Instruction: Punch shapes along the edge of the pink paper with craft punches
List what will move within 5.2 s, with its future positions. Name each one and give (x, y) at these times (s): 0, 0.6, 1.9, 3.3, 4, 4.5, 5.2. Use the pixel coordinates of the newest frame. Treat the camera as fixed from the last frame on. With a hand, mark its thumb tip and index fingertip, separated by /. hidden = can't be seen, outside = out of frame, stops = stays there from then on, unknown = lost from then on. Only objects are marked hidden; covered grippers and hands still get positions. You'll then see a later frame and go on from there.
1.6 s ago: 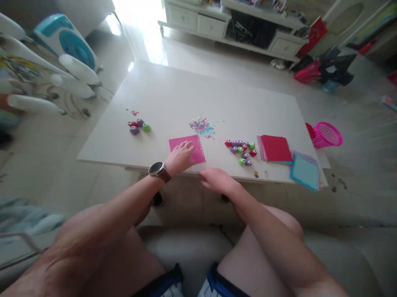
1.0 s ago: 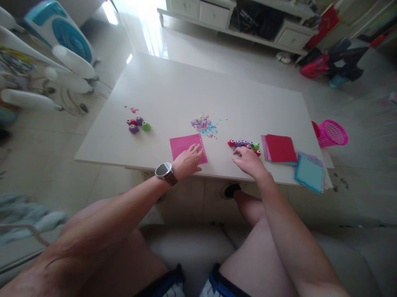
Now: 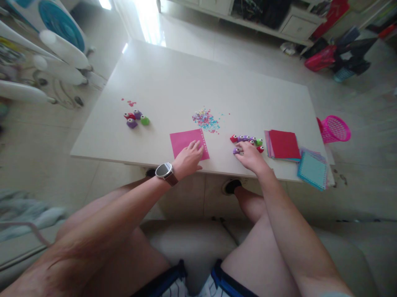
pink paper sheet with punched edge: (189, 144) (189, 145) (196, 150) stops
red craft punch with eyes: (234, 139) (234, 139) (225, 153) (218, 159) (218, 161) (217, 162) (214, 161)
left hand: (200, 168)/(203, 148) (201, 168)/(205, 149) (204, 164)/(207, 167) (205, 163)/(207, 167) (207, 166)/(209, 166) stops
right hand: (237, 153)/(234, 148) (239, 155)/(234, 151) (224, 155)/(221, 152) (219, 162)/(216, 161) (220, 163)/(214, 163) (216, 162)/(215, 163) (213, 160)/(213, 161)

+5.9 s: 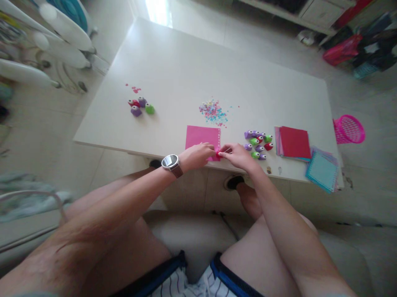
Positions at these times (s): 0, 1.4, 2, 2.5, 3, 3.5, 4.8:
red craft punch with eyes: (218, 154) (218, 155) (218, 154) (218, 155) (218, 155) (219, 155) (227, 154)
right hand: (218, 154)/(218, 155) (218, 154)/(218, 155) (218, 154)/(218, 155) (218, 155)/(220, 153) (219, 155)/(222, 152) (220, 155)/(220, 149) (230, 155)/(225, 153)

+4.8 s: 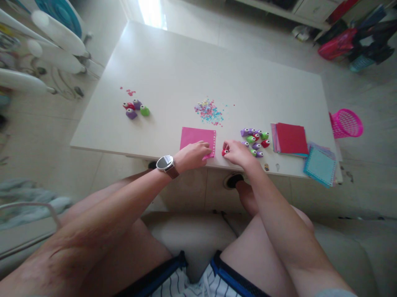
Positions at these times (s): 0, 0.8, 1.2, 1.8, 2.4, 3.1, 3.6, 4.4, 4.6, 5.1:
red craft punch with eyes: (225, 153) hidden hidden (219, 149) (223, 151) (233, 141) stops
purple craft punch with eyes: (256, 146) (256, 146) (256, 146) (256, 146) (256, 146) hidden hidden (222, 154) (220, 153) (217, 154)
left hand: (206, 158)/(207, 159) (204, 156)/(204, 157) (201, 155)/(201, 155) (197, 155)/(200, 156) (197, 155)/(203, 154) (197, 156)/(205, 151) (197, 158)/(205, 154) (202, 157)/(205, 157) stops
right hand: (227, 153)/(222, 152) (215, 155)/(214, 157) (214, 156)/(214, 159) (222, 152)/(215, 153) (223, 152)/(217, 148) (252, 143)/(247, 140) (252, 146)/(247, 145) (222, 152)/(220, 154) (220, 155)/(216, 152) (217, 156)/(216, 155)

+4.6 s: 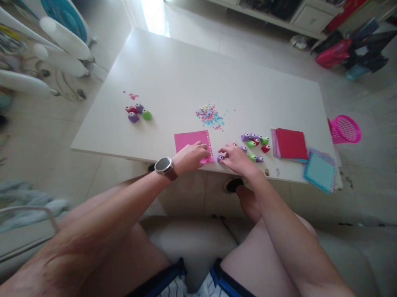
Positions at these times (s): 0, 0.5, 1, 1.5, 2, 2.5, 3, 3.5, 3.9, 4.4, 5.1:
purple craft punch with eyes: (221, 158) (218, 158) (218, 158) (216, 158) (215, 159) (214, 158) (212, 158) (214, 159) (219, 158) (227, 154) (227, 154)
right hand: (221, 160)/(217, 156) (217, 160)/(217, 159) (217, 159)/(217, 159) (218, 160)/(214, 160) (215, 158)/(213, 160) (214, 158)/(213, 159) (213, 159)/(215, 158) (214, 159)/(217, 158) (221, 161)/(217, 157) (228, 158)/(219, 153) (225, 154)/(218, 150)

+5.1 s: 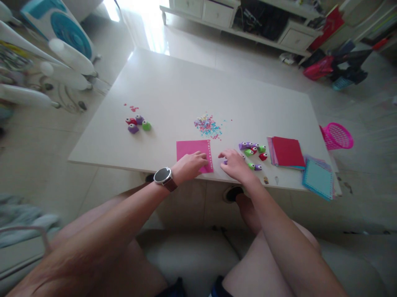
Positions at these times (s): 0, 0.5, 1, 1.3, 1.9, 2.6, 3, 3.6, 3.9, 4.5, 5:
purple craft punch with eyes: (226, 163) (226, 163) (226, 163) (227, 161) (224, 162) (231, 148) stops
purple craft punch with eyes: (258, 167) (258, 167) (258, 167) (258, 167) (258, 167) (258, 167) (258, 167) (248, 177) (232, 175) (220, 170) (218, 170)
right hand: (224, 163)/(217, 159) (216, 153)/(210, 149) (221, 144)/(216, 140) (227, 162)/(224, 160) (225, 162)/(220, 164) (240, 154)/(235, 146) (259, 172)/(256, 165) (252, 180)/(252, 178) (234, 175)/(235, 175) (220, 170)/(218, 170) (220, 169)/(217, 169)

